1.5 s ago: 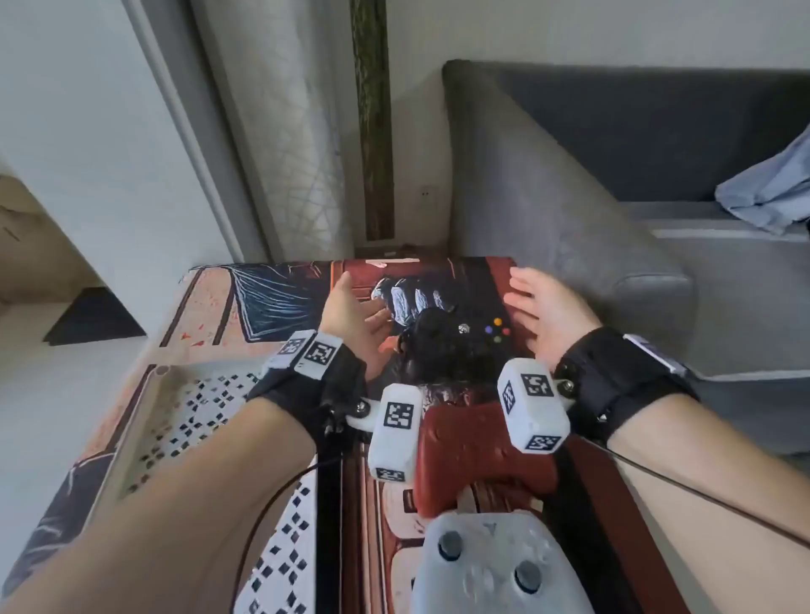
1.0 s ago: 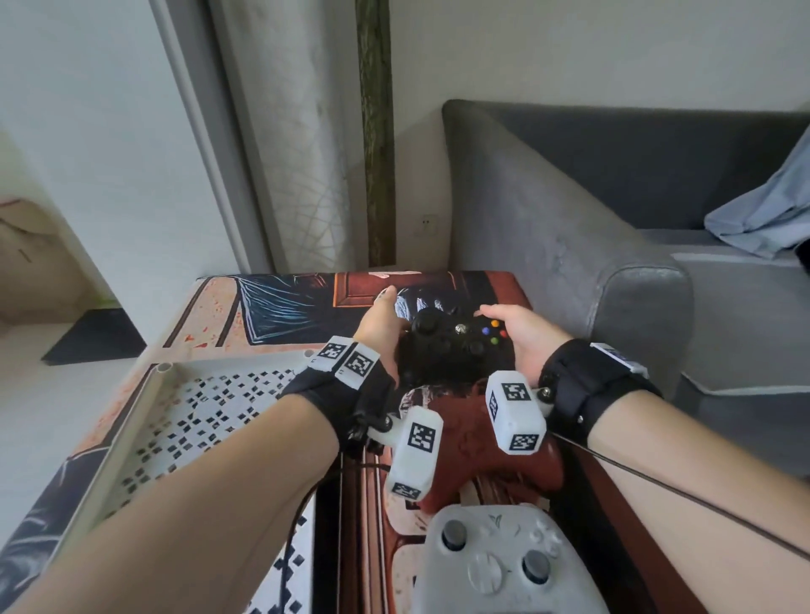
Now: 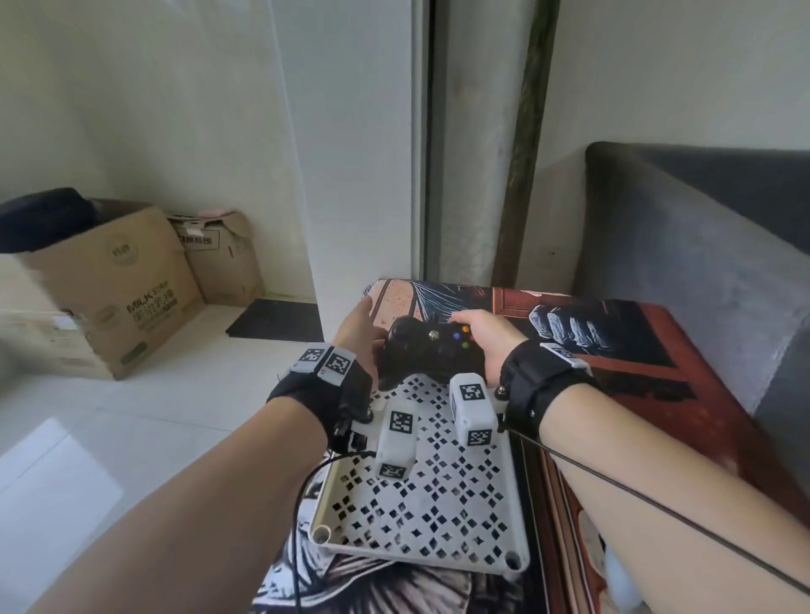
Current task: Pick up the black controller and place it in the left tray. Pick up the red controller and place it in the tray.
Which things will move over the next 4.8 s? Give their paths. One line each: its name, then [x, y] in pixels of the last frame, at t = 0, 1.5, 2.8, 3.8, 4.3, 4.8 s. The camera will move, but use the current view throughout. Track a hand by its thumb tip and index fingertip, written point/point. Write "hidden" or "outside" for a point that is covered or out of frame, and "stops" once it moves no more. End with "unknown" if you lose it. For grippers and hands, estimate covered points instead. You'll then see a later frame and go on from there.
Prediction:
red game controller: [644, 454] [644, 454] [649, 436] [513, 355] [428, 384] [428, 393]
left hand: [375, 296]/[401, 333] [441, 231]/[434, 279] [632, 362]/[615, 405] [457, 289]/[492, 342] [371, 314]/[407, 362] [379, 321]/[392, 358]
right hand: [445, 319]/[442, 326] [561, 274]/[557, 288] [698, 406]/[674, 409] [549, 315]/[535, 324] [454, 337]/[441, 353] [462, 357]/[452, 364]

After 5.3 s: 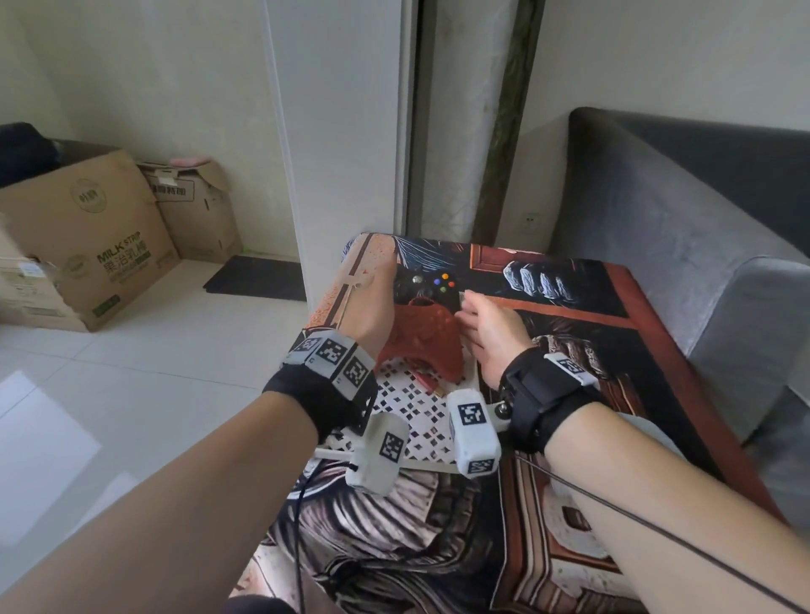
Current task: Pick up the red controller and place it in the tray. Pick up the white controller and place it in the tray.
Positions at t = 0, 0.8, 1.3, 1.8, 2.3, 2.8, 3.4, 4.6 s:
black game controller: [421, 286] [421, 286] [421, 286] [421, 286] [421, 286] [421, 286] [421, 286] [443, 287]
red game controller: [415, 334] [415, 334] [415, 334] [415, 334] [415, 334] [415, 334] [415, 334] [437, 335]
white game controller: [652, 433] [652, 433] [652, 433] [643, 468] [554, 398] [427, 380] [401, 391] [435, 404]
white perforated tray: [402, 386] [402, 386] [402, 386] [402, 386] [402, 386] [402, 386] [402, 386] [431, 378]
left hand: [400, 244]/[407, 270] [540, 280]/[512, 307] [570, 363]/[558, 386] [572, 387]/[566, 407] [463, 316]/[494, 360] [341, 312]/[387, 339] [308, 326]/[370, 352] [331, 309]/[366, 348]
right hand: [461, 294]/[452, 303] [677, 330]/[643, 337] [726, 417]/[685, 418] [714, 443]/[675, 436] [615, 364]/[589, 359] [480, 352]/[470, 352] [449, 360]/[442, 353] [513, 367]/[492, 363]

